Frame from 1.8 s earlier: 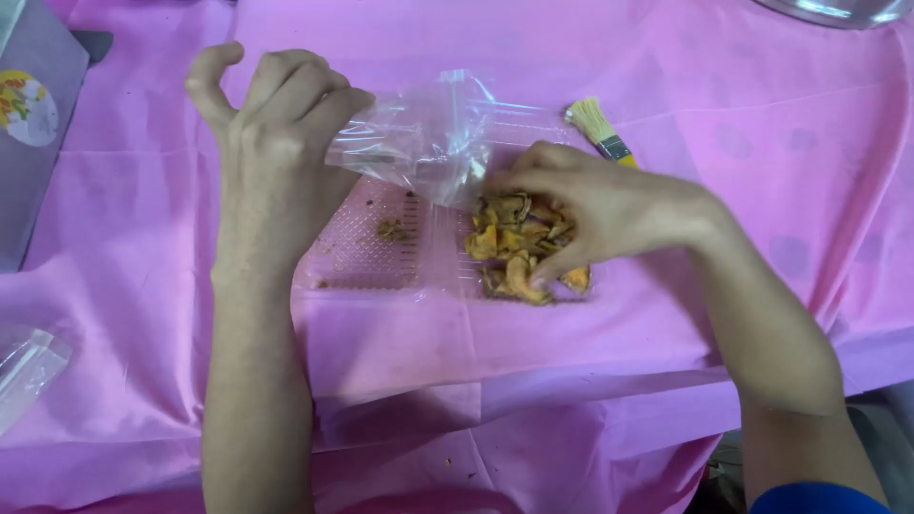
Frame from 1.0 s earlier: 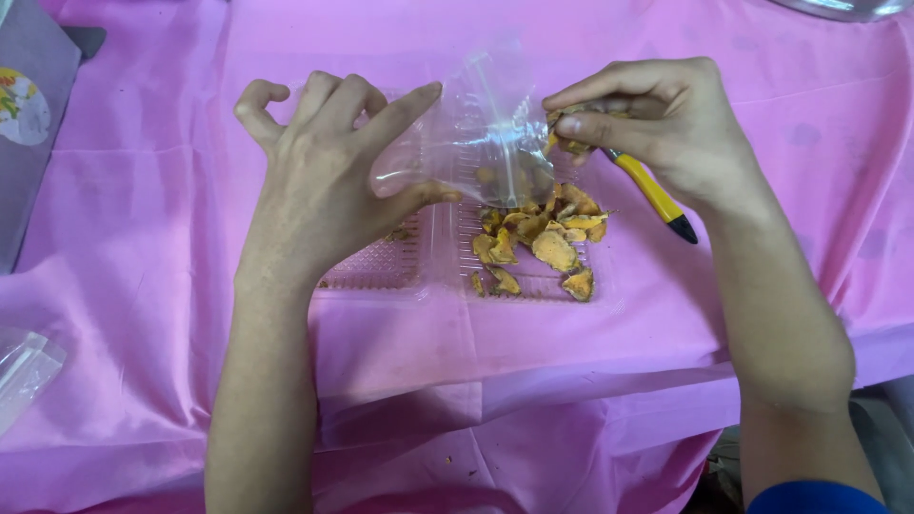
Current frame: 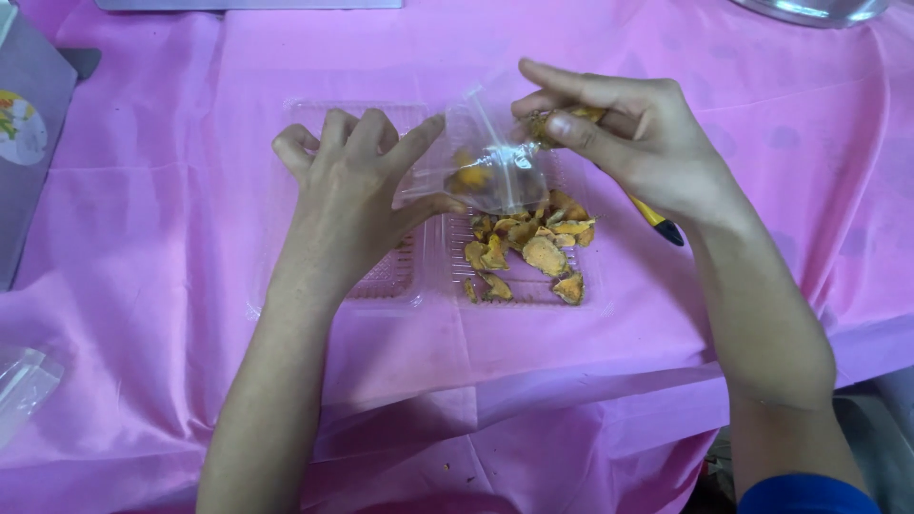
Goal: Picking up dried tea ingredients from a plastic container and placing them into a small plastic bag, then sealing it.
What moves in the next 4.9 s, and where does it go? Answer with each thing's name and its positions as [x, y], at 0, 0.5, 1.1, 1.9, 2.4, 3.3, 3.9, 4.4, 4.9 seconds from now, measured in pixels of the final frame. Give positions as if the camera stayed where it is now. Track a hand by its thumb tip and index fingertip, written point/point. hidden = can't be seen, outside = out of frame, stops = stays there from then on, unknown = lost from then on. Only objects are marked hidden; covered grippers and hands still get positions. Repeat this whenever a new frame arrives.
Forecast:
clear plastic zip bag: [474, 154] [474, 149] [482, 154] [448, 123] [451, 134] [456, 136] [471, 145] [485, 153] [475, 135]
clear plastic clamshell container: [434, 211] [434, 211] [434, 211] [434, 211] [429, 216] [450, 202] stops
bunch of dried yellow root slices: [548, 128] [541, 129] [483, 181] [434, 158] [437, 169] [440, 171] [451, 179] hidden hidden
bunch of broad dried orange slices: hidden hidden hidden hidden [545, 243] [560, 194] [584, 101] [546, 116] [483, 160]
left hand: [451, 207]/[440, 123] [469, 197]/[427, 110] [471, 194]/[442, 116] [449, 175]/[402, 104] [452, 187]/[410, 112] [457, 187]/[414, 114] [464, 194]/[427, 116] [471, 205]/[445, 125] [468, 183]/[426, 105]
right hand: [551, 130]/[529, 67] [548, 120]/[562, 71] [542, 137]/[569, 40] [567, 275]/[534, 214] [558, 214]/[507, 200] [543, 232]/[530, 198] [598, 57]/[608, 70] [553, 82]/[577, 97] [564, 94]/[544, 79]

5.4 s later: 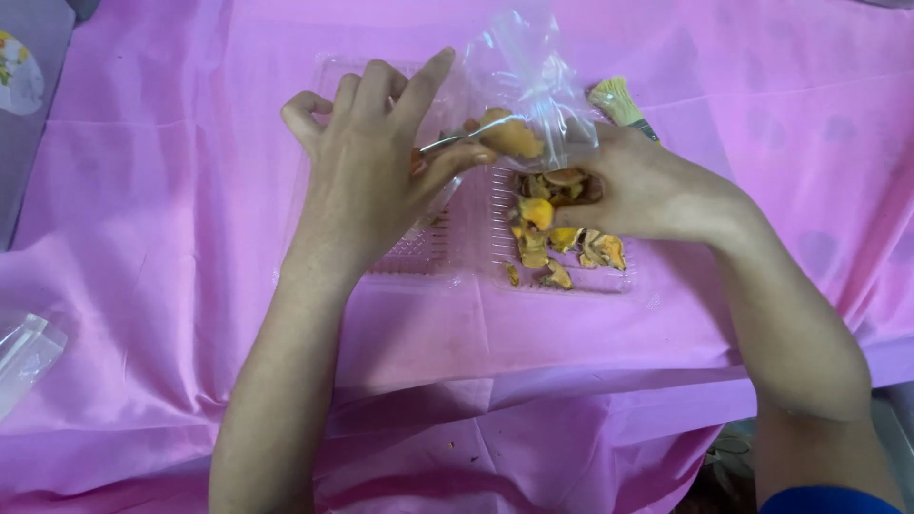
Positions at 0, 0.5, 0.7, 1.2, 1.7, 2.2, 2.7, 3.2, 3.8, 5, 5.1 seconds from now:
clear plastic zip bag: [511, 107] [512, 121] [518, 123] [518, 125] [512, 126] [515, 127] [513, 130] [512, 132] [511, 102] stops
bunch of broad dried orange slices: [508, 134] [512, 155] [513, 157] [510, 154] [502, 152] [505, 152] [504, 154] hidden hidden hidden hidden
bunch of dried orange-brown slices: [568, 186] [613, 96] [635, 58] [617, 78] [596, 114] [584, 109] [572, 127] [545, 123] [535, 111] [499, 104] [492, 109]
left hand: [493, 154]/[449, 59] [492, 172]/[458, 77] [494, 176]/[460, 82] [492, 172]/[459, 84] [472, 157]/[466, 95] [490, 169]/[466, 94] [480, 161]/[460, 94] [487, 166]/[476, 92] [489, 147]/[455, 67] [493, 147]/[451, 61] [496, 154]/[461, 65]
right hand: [545, 217]/[564, 210] [584, 104]/[584, 84] [603, 63]/[626, 34] [588, 74]/[610, 56] [579, 89]/[579, 84] [575, 117]/[568, 80] [568, 133]/[569, 99] [558, 133]/[521, 104] [638, 84]/[618, 80] [591, 142]/[563, 98] [577, 158]/[557, 103]

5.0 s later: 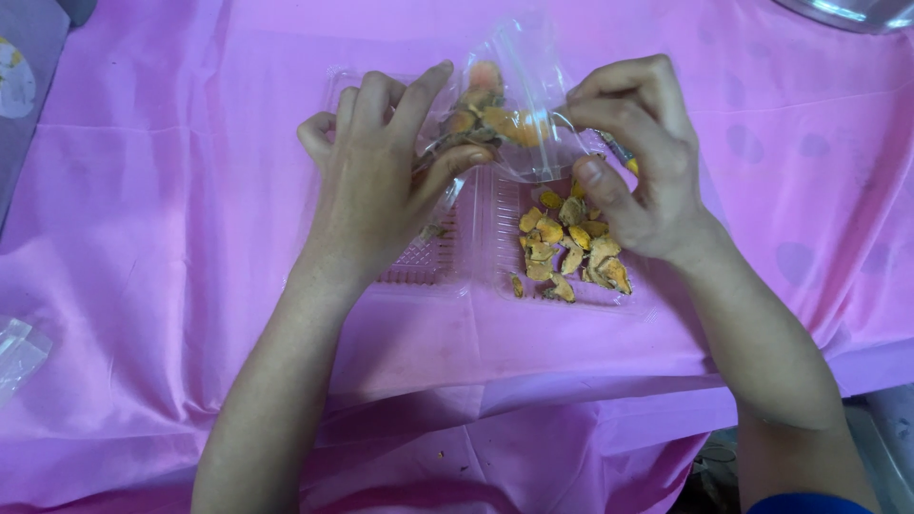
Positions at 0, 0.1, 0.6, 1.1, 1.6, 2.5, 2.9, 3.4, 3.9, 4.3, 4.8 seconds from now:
clear plastic zip bag: [500, 111] [504, 113] [519, 131] [522, 116] [526, 132] [494, 108] [513, 120] [516, 129] [522, 136] [524, 144] [526, 132]
bunch of dried orange-brown slices: [497, 117] [490, 122] [499, 148] [503, 129] [491, 153] [463, 129] [473, 141] [475, 155] [483, 158] stops
bunch of dried yellow root slices: hidden hidden hidden hidden [597, 242] [590, 216] [629, 121] [687, 75] [657, 122] [649, 131] [657, 104]
left hand: [491, 159]/[451, 74] [493, 165]/[460, 78] [502, 239]/[485, 79] [485, 221]/[486, 65] [483, 208]/[491, 68] [452, 182]/[445, 47] [469, 205]/[466, 65] [491, 190]/[487, 92] [493, 187]/[502, 99] [486, 188]/[508, 117] [499, 186]/[502, 100]
right hand: [587, 157]/[560, 114] [573, 172]/[554, 119] [539, 165]/[556, 133] [590, 113]/[593, 122] [634, 128]/[565, 89] [598, 250]/[544, 211] [613, 155]/[603, 85] [644, 91]/[650, 72] [630, 132]/[644, 139] [594, 149]/[644, 163] [608, 121]/[637, 100]

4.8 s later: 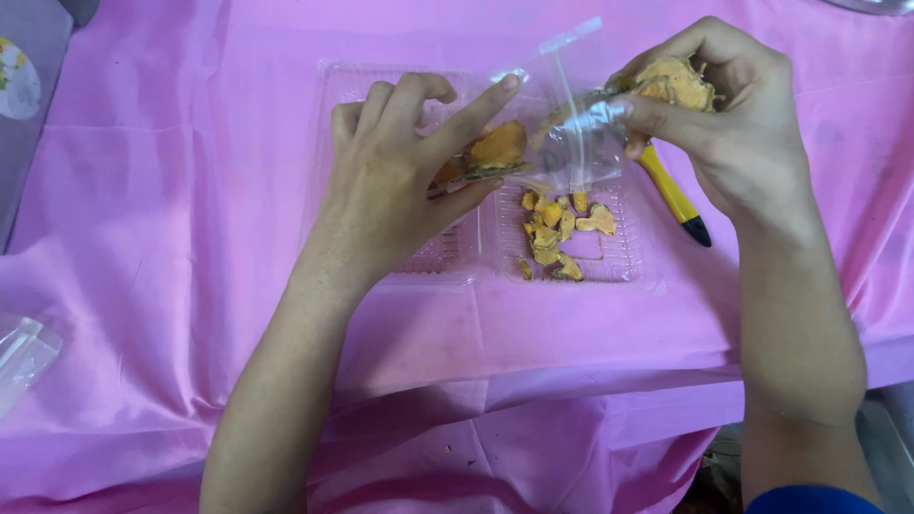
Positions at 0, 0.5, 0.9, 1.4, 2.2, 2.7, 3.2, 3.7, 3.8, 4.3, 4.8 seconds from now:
bunch of dried yellow root slices: [665, 89] [664, 73] [633, 80] [640, 80] [599, 111] [595, 121] [597, 119] [588, 75] [581, 80] [560, 84] [547, 116]
left hand: [505, 177]/[507, 87] [493, 170]/[494, 77] [498, 170]/[496, 73] [499, 163]/[513, 88] [506, 165]/[526, 109] [502, 159]/[519, 98] [497, 163]/[505, 101] [499, 160]/[504, 89] [500, 158]/[503, 81] [500, 162]/[486, 65] [515, 169]/[491, 57]
right hand: [615, 107]/[645, 85] [636, 74]/[644, 70] [634, 63]/[628, 57] [634, 72]/[637, 61] [632, 120]/[602, 12] [618, 103]/[598, 29] [642, 79]/[596, 44] [629, 88]/[661, 44] [626, 87]/[641, 64] [588, 128]/[548, 114] [582, 140]/[554, 93]

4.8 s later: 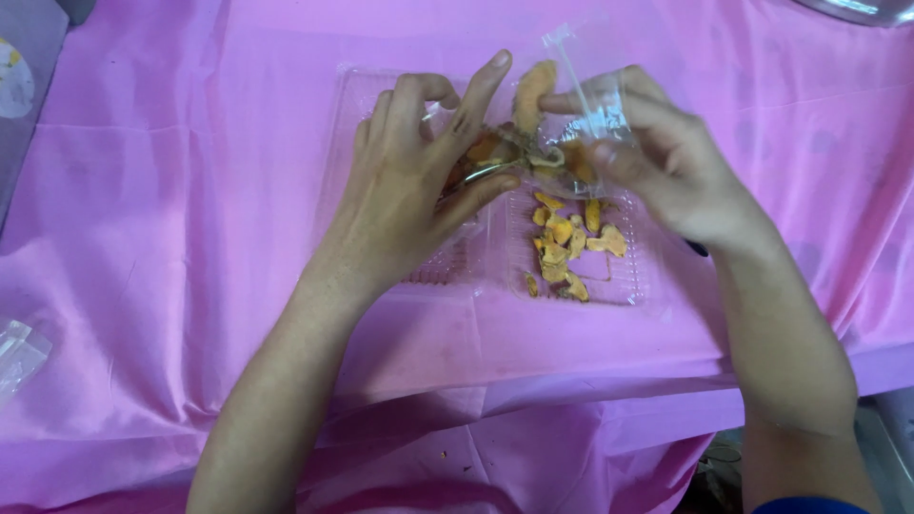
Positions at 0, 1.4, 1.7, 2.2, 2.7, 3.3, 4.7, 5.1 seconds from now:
clear plastic zip bag: [540, 126] [530, 179] [521, 147] [551, 108] [550, 102] [537, 98] [505, 85] [511, 85]
clear plastic clamshell container: [490, 190] [485, 221] [492, 214] [492, 214] [492, 214] [492, 214] [469, 203] [464, 204]
bunch of dried yellow root slices: [551, 126] [519, 196] [507, 160] [541, 113] [538, 104] [497, 103] [461, 74] [468, 75]
bunch of small dried yellow slices: hidden hidden hidden hidden hidden [599, 250] [560, 249] [564, 239]
left hand: [518, 177]/[497, 66] [513, 228]/[511, 122] [514, 192]/[473, 78] [433, 159]/[485, 47] [428, 131]/[489, 48] [500, 160]/[459, 37] [481, 162]/[408, 26] [483, 164]/[420, 27]
right hand: [586, 150]/[559, 103] [595, 146]/[490, 140] [577, 182]/[573, 109] [586, 182]/[589, 134] [644, 150]/[632, 121] [624, 145]/[626, 93] [581, 295]/[519, 210] [571, 254]/[549, 235]

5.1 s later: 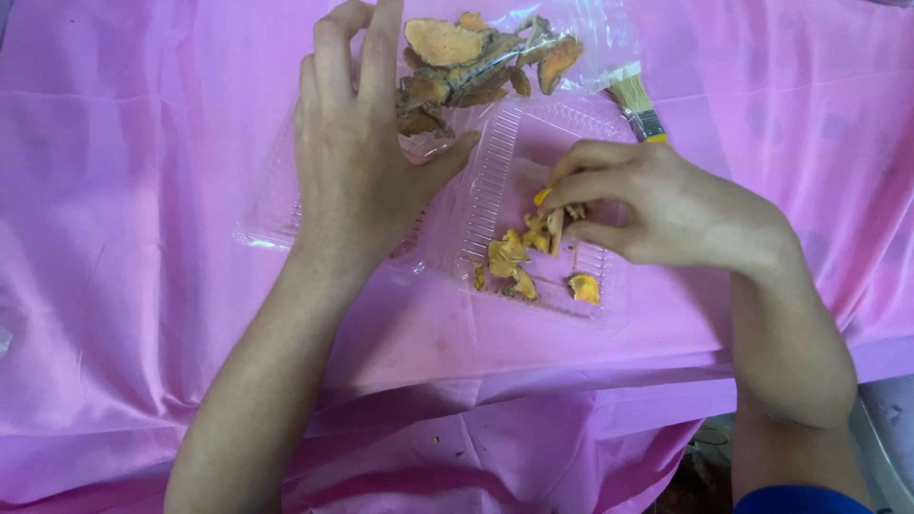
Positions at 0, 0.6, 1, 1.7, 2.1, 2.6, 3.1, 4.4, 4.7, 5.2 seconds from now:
clear plastic zip bag: [497, 57] [513, 69] [525, 85] [512, 80] [509, 65] [539, 102] [551, 103] [542, 99] [519, 90] [494, 77]
clear plastic clamshell container: [450, 181] [450, 181] [450, 181] [450, 181] [450, 181] [450, 181] [450, 181] [439, 190] [429, 187] [440, 196]
bunch of dried yellow root slices: [451, 46] [459, 59] [470, 86] [456, 80] [441, 65] [480, 99] [488, 100] hidden hidden hidden
bunch of small dried yellow slices: [551, 220] [717, 75] [711, 50] [633, 86] [558, 214] [558, 214] [558, 214] [558, 214] [558, 214] [535, 253]
left hand: [470, 143]/outside [475, 150]/[422, 8] [474, 162]/[441, 41] [465, 159]/[421, 38] [470, 141]/[405, 22] [503, 168]/[461, 55] [494, 178]/[472, 59] [521, 158]/[502, 49] [495, 141]/[472, 38] [472, 112]/[445, 31]
right hand: [562, 237]/[538, 217] [712, 111]/[726, 54] [698, 98]/[727, 39] [632, 117]/[640, 91] [620, 114]/[620, 67] [635, 65]/[692, 27] [645, 92]/[595, 41] [580, 144]/[632, 103] [582, 200]/[677, 48] [559, 332]/[504, 229]

